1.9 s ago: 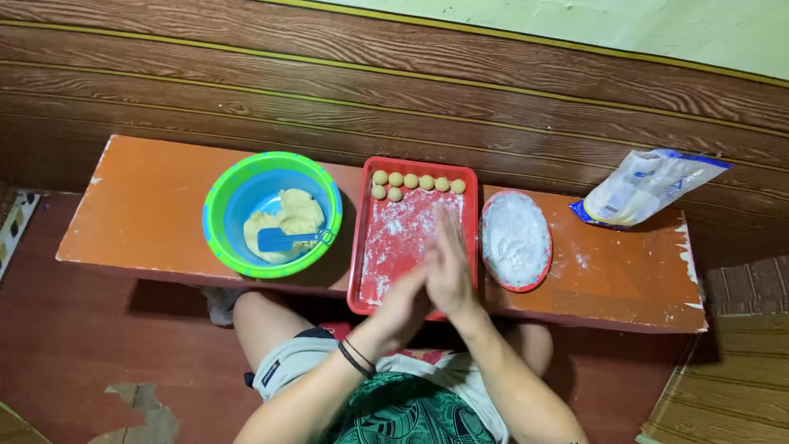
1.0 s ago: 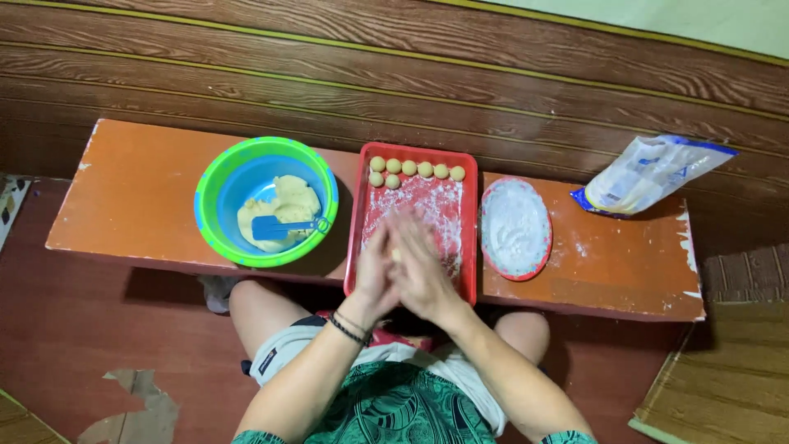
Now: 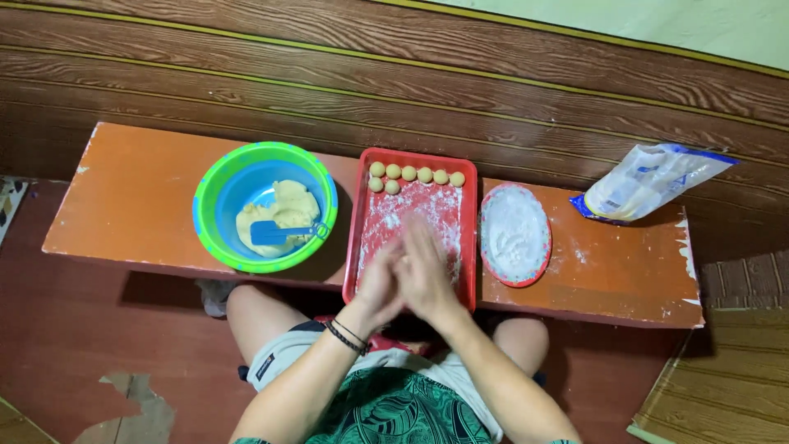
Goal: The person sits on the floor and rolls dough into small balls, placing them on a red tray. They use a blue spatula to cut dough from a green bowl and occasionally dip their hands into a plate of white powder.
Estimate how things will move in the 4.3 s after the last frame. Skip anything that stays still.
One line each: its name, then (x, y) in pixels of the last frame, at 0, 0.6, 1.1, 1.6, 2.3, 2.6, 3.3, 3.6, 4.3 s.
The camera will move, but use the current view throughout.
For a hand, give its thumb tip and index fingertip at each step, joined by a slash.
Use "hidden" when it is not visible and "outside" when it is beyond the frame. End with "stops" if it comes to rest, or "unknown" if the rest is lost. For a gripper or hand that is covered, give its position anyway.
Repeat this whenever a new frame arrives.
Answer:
left hand: (403, 238)/(423, 229) (396, 254)/(417, 224) (413, 233)/(425, 225) (406, 223)/(426, 226) (401, 239)/(424, 234) (403, 233)/(423, 233) (399, 248)/(413, 244) (409, 227)/(425, 226) (417, 226)/(438, 218)
right hand: (396, 254)/(392, 230) (380, 270)/(384, 231) (441, 221)/(441, 192) (377, 267)/(379, 219) (401, 245)/(407, 209) (400, 241)/(404, 204) (405, 233)/(414, 200) (399, 239)/(406, 201) (412, 239)/(416, 191)

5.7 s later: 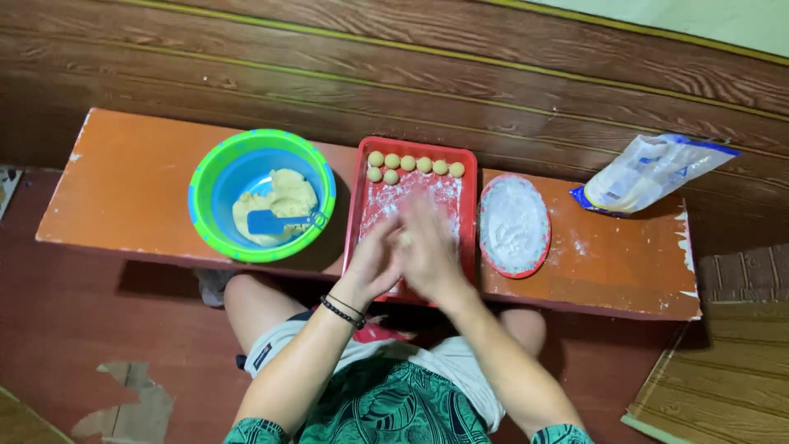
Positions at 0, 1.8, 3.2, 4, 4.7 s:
left hand: (407, 217)/(421, 210) (388, 223)/(412, 228) (388, 253)/(398, 258) (379, 261)/(389, 266) (374, 255)/(383, 260)
right hand: (393, 241)/(400, 199) (388, 247)/(386, 216) (488, 244)/(491, 231) (379, 202)/(374, 198) (417, 214)/(410, 210)

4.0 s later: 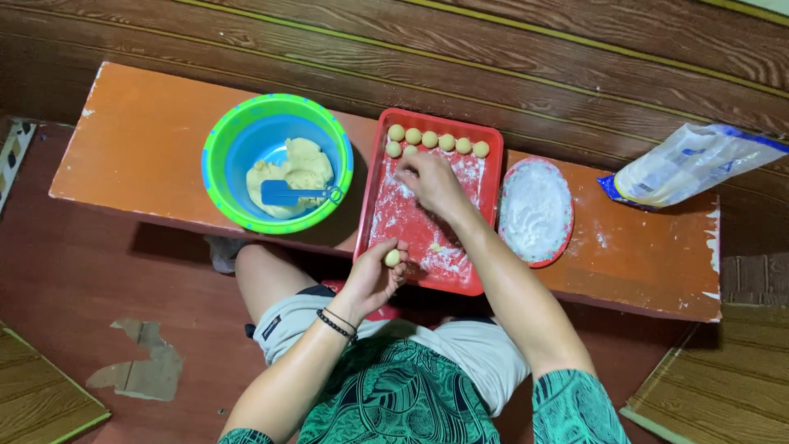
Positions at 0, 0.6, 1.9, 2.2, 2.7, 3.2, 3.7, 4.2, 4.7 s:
small yellow dough ball: (392, 258) (387, 250) hidden hidden hidden (421, 219) (420, 221) (423, 221) (423, 157)
left hand: (396, 240)/(406, 246) (390, 233)/(400, 239) (410, 201)/(437, 189) (436, 237)/(452, 235) (430, 209)/(445, 212) (412, 208)/(435, 199) (415, 207)/(434, 194) (408, 222)/(417, 218) (407, 246)/(414, 239)
right hand: (399, 178)/(395, 174) (438, 193)/(431, 188) (398, 240)/(399, 199) (409, 243)/(406, 205) (423, 221)/(426, 189) (446, 216)/(444, 206) (412, 238)/(425, 210) (420, 232)/(422, 212) (426, 169)/(425, 149)

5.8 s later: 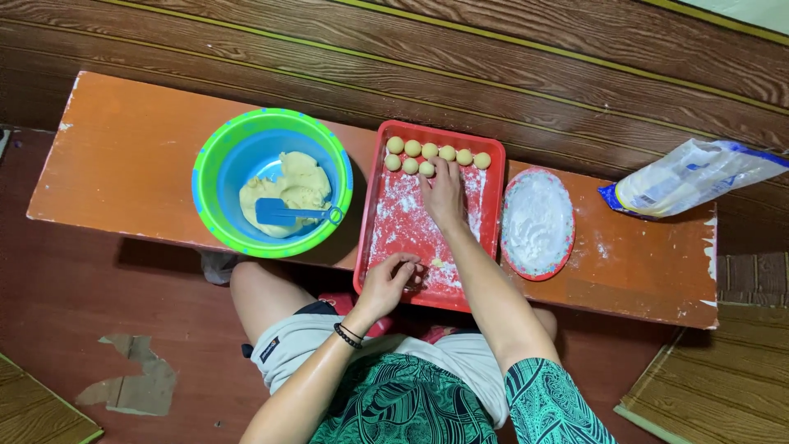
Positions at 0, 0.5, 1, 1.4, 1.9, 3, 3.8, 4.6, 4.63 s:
blue spatula: (293, 212) (293, 212) (310, 150) (304, 166) (310, 169) (302, 170) (304, 183) (318, 179) (317, 179)
left hand: (414, 266)/(423, 260) (400, 264)/(402, 260) (262, 177)/(260, 168) (304, 161)/(289, 158) (293, 180)/(296, 178) (292, 181)/(297, 180) (300, 182)/(304, 185) (301, 184)/(302, 175) (300, 184)/(302, 175)
right hand: (420, 179)/(430, 162) (345, 207)/(331, 191) (347, 181)/(343, 173) (332, 198)/(330, 185) (338, 197)/(324, 175) (320, 168)/(327, 173) (326, 174)/(331, 184) (331, 188)/(342, 188) (330, 186)/(340, 183)

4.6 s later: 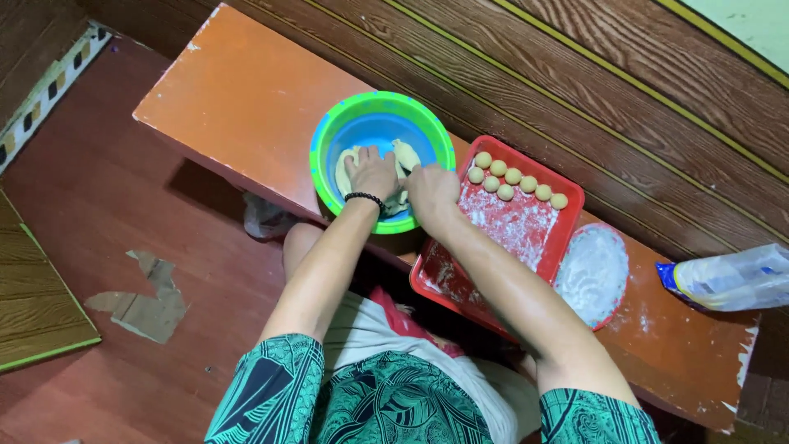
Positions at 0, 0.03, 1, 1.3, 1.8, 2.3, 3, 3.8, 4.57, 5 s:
blue spatula: (406, 171) (406, 171) (417, 216) (414, 214) (411, 209) (419, 204) (406, 170) (400, 169) (412, 178) (412, 178)
cut piece of yellow dough: hidden hidden hidden hidden (400, 148) (382, 158) (381, 165) (381, 161) (384, 157) (418, 207)
left hand: (388, 171)/(390, 164) (388, 171)/(391, 163) (423, 181)/(417, 183) (426, 179)/(427, 167) (406, 150)/(400, 141) (385, 166)/(379, 154) (383, 174)/(374, 165) (384, 172)/(376, 164) (394, 165)/(392, 147) (433, 205)/(429, 190)
right hand: (413, 184)/(421, 187) (414, 182)/(422, 182) (433, 244)/(420, 218) (433, 243)/(418, 215) (432, 235)/(417, 210) (436, 226)/(424, 210) (410, 180)/(408, 184) (411, 195)/(414, 196) (424, 197)/(430, 162) (436, 211)/(431, 198)

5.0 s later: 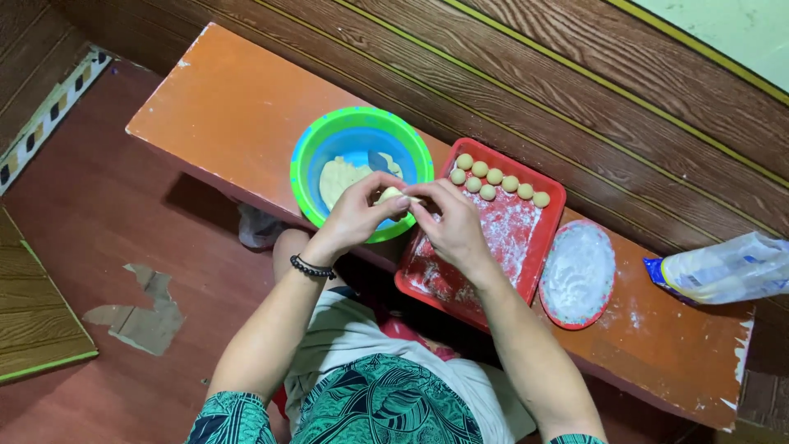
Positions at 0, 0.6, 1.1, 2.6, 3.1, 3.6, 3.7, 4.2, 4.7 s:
cut piece of yellow dough: (393, 199) (360, 185) (399, 204) (489, 259) (507, 270) (513, 272) (511, 269) (501, 264) (507, 270)
left hand: (408, 196)/(405, 183) (364, 192)/(361, 171) (407, 215)/(400, 193) (497, 276)/(497, 269) (502, 269)/(502, 275) (501, 278)/(503, 281) (504, 278)/(507, 283) (505, 265)/(508, 272) (510, 279)/(507, 267)
right hand: (410, 202)/(404, 189) (385, 209)/(380, 170) (409, 211)/(403, 197) (492, 264)/(493, 248) (515, 268)/(514, 253) (524, 259)/(520, 249) (523, 259)/(518, 250) (510, 281)/(516, 253) (510, 266)/(511, 258)

